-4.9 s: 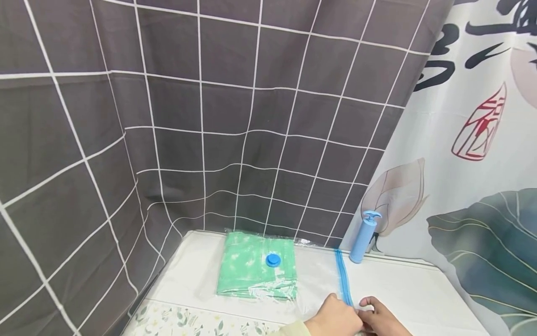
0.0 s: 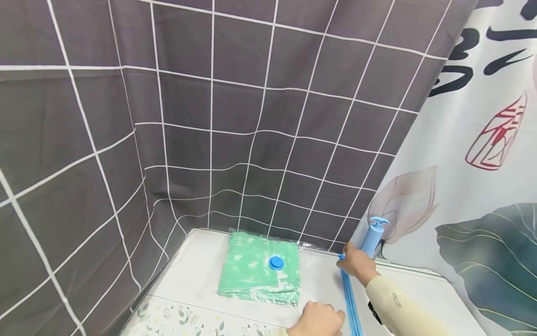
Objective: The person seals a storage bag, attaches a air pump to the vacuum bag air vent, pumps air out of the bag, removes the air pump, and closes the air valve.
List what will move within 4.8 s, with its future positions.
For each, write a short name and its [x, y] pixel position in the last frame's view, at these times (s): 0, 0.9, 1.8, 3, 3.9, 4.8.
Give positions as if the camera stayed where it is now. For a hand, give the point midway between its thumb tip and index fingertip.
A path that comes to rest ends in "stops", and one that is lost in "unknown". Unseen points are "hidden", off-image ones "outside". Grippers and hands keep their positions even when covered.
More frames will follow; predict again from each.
right hand: [347, 260] [288, 267] [276, 266] stops

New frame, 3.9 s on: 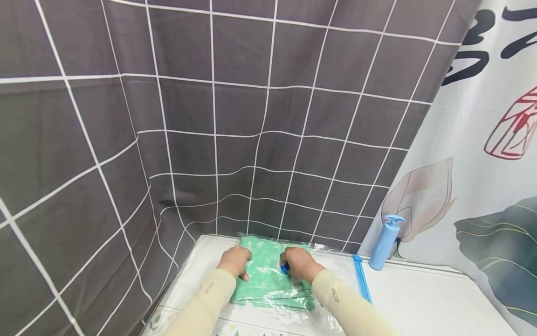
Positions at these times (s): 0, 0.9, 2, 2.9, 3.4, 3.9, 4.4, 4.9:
round blue valve cap: [286, 268] [285, 268] [285, 267] [284, 265] [286, 264] [286, 266] [347, 265] [395, 288]
right hand: [289, 271] [289, 268] [289, 268] [289, 269] [288, 267] [290, 268] [349, 268] [400, 292]

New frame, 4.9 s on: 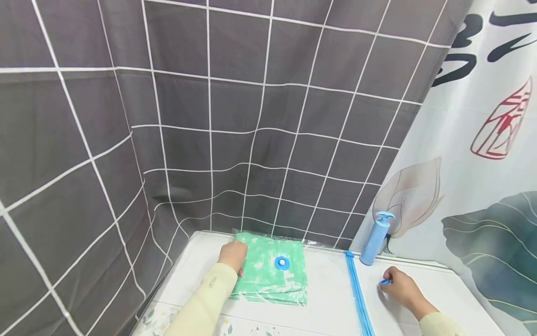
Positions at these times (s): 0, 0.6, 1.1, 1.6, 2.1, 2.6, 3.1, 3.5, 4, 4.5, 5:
light blue hand air pump: [376, 239] [376, 239] [376, 239] [376, 239] [376, 239] [376, 239] [378, 237] [380, 237] [322, 226] [291, 236] [289, 237]
round blue valve cap: [385, 282] [382, 284] [380, 283] [379, 285] [372, 287] stops
right hand: [390, 287] [390, 291] [387, 289] [384, 291] [376, 291] [388, 250] [387, 238] [388, 236] [325, 227] [295, 236] [291, 236]

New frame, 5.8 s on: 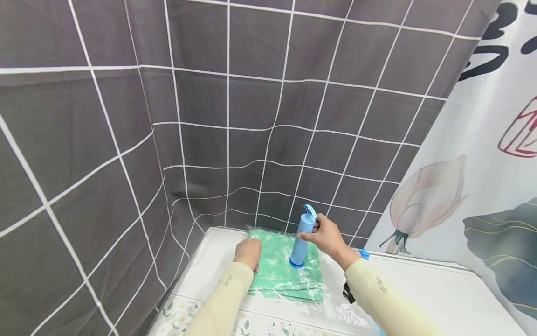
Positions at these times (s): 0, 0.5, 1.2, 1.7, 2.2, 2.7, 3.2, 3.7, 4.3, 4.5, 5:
right hand: [310, 233] [308, 224] [311, 226] [312, 227] [312, 225] [311, 228] [309, 229] [310, 221] stops

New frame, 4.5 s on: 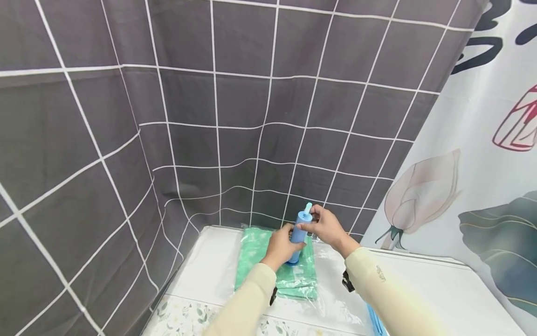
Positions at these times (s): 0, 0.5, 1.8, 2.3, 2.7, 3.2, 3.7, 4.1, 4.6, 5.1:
left hand: [304, 237] [304, 236] [307, 235] [287, 243] [257, 263] [257, 264] unknown

